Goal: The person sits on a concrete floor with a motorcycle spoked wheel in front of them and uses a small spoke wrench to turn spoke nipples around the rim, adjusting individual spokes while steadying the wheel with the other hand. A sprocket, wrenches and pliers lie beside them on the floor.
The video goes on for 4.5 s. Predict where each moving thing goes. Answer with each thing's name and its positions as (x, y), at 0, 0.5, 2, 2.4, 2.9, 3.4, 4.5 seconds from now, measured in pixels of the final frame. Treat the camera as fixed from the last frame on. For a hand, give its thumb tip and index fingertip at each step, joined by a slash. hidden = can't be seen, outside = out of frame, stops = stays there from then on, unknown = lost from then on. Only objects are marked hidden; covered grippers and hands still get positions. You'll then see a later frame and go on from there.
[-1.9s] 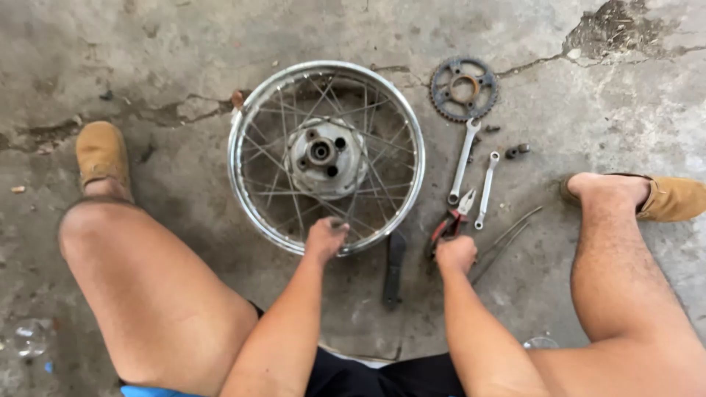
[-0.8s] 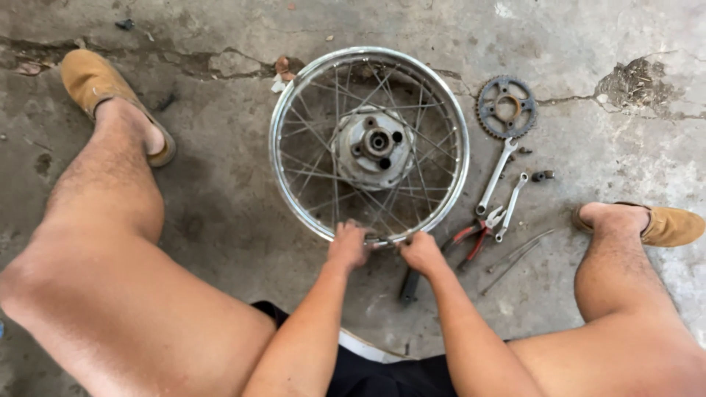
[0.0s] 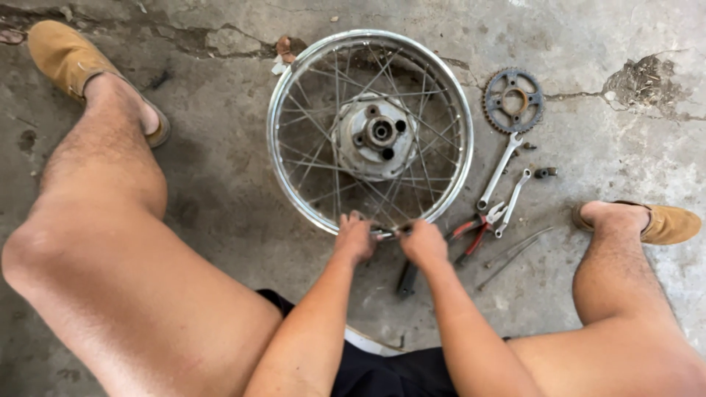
spoked motorcycle wheel: (371, 135) (370, 137) (373, 136) (369, 131) (369, 132) (371, 136) (352, 137)
small dark spoke wrench: (395, 232) (397, 226) (438, 228) (405, 229) (400, 229) (420, 233) (415, 237)
right hand: (400, 236)/(407, 236) (399, 226)/(406, 228) (431, 221)/(434, 227) (402, 234)/(411, 230) (395, 227)/(398, 229) (415, 226)/(420, 234) (409, 234)/(414, 240)

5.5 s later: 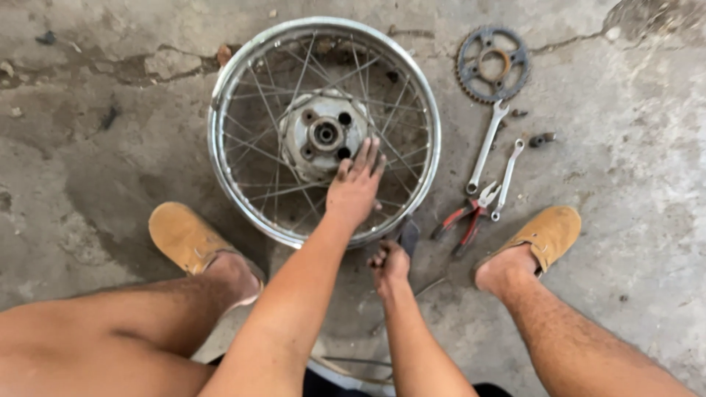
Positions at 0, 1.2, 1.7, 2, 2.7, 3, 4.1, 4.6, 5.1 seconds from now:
small dark spoke wrench: (382, 248) (377, 244) (382, 247) (431, 218) (398, 234) (399, 231) (403, 220) (390, 212) (392, 210)
right hand: (384, 240)/(387, 247) (391, 220)/(384, 232) (393, 227)/(387, 240) (423, 226)/(431, 217) (398, 240)/(395, 233) (400, 236)/(401, 233) (396, 224)/(405, 225) (402, 213)/(402, 216) (407, 212)/(406, 217)

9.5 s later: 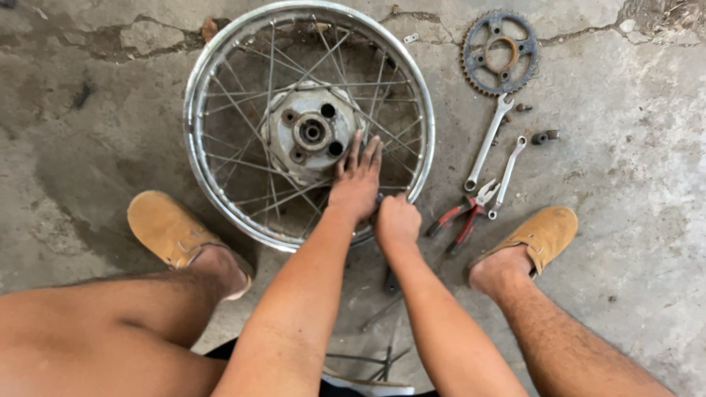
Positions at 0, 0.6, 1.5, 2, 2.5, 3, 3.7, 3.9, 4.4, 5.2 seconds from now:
small dark spoke wrench: (379, 198) (379, 201) (379, 201) (378, 200) (377, 199) (375, 198) (375, 201) (375, 199) (383, 206) (405, 223)
left hand: (376, 193)/(378, 145) (373, 194)/(375, 146) (379, 200)/(378, 146) (377, 198)/(377, 147) (374, 192)/(376, 146) (372, 194)/(375, 146) (373, 203)/(372, 148) (372, 202)/(373, 145) (377, 204)/(374, 151) (383, 208)/(377, 151)
right hand: (393, 212)/(391, 213) (396, 211)/(392, 212) (393, 209)/(391, 211) (390, 209)/(391, 210) (391, 207)/(391, 209) (390, 207)/(388, 209) (390, 208)/(387, 210) (393, 205)/(391, 207) (384, 211)/(384, 203) (432, 212)/(409, 221)

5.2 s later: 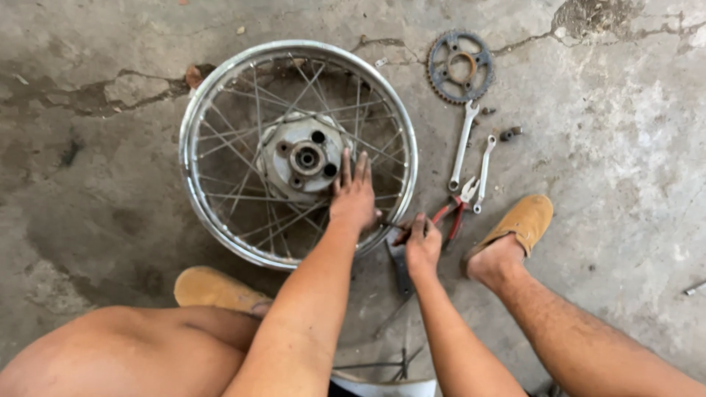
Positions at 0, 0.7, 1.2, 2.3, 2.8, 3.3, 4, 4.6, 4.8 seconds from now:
spoked motorcycle wheel: (299, 156) (299, 155) (299, 163) (305, 139) (305, 148) (306, 147) (304, 146) (308, 153) (307, 156)
small dark spoke wrench: (399, 228) (421, 202) (395, 237) (419, 208) (395, 223) (391, 225) (397, 220) (413, 217) (405, 222)
left hand: (377, 217)/(365, 163) (374, 218)/(364, 164) (367, 219)/(360, 169) (358, 218)/(373, 196) (356, 220)/(373, 202) (358, 220)/(374, 203) (358, 223)/(374, 202) (360, 224)/(376, 205) (362, 220)/(375, 210)
right hand: (423, 215)/(403, 226) (416, 194)/(419, 197) (387, 235)/(397, 239) (415, 200)/(426, 198) (387, 218)/(396, 218) (380, 221)/(392, 221) (385, 219)/(400, 219) (400, 210)/(426, 207) (393, 218)/(421, 212)

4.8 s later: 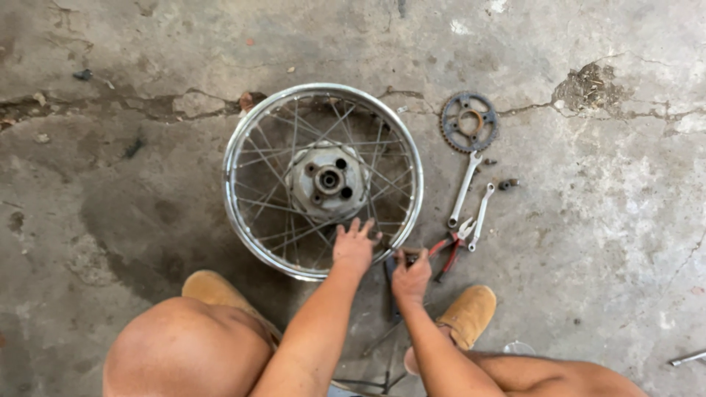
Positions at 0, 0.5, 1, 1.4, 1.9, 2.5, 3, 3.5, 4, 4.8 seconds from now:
small dark spoke wrench: (405, 255) (407, 248) (419, 248) (385, 246) (379, 240) stops
left hand: (366, 247)/(378, 240) (369, 247)/(377, 243) (373, 236)/(374, 221) (370, 232)/(366, 227) (365, 225)/(365, 229) stops
right hand: (395, 250)/(420, 247) (396, 246)/(416, 244) (424, 232)/(424, 235) (383, 252)/(386, 253) (388, 244)/(388, 246) (381, 238)/(387, 246) (390, 241)/(392, 248) (388, 248)/(390, 250) (392, 245)/(390, 248) (394, 243)/(392, 247)

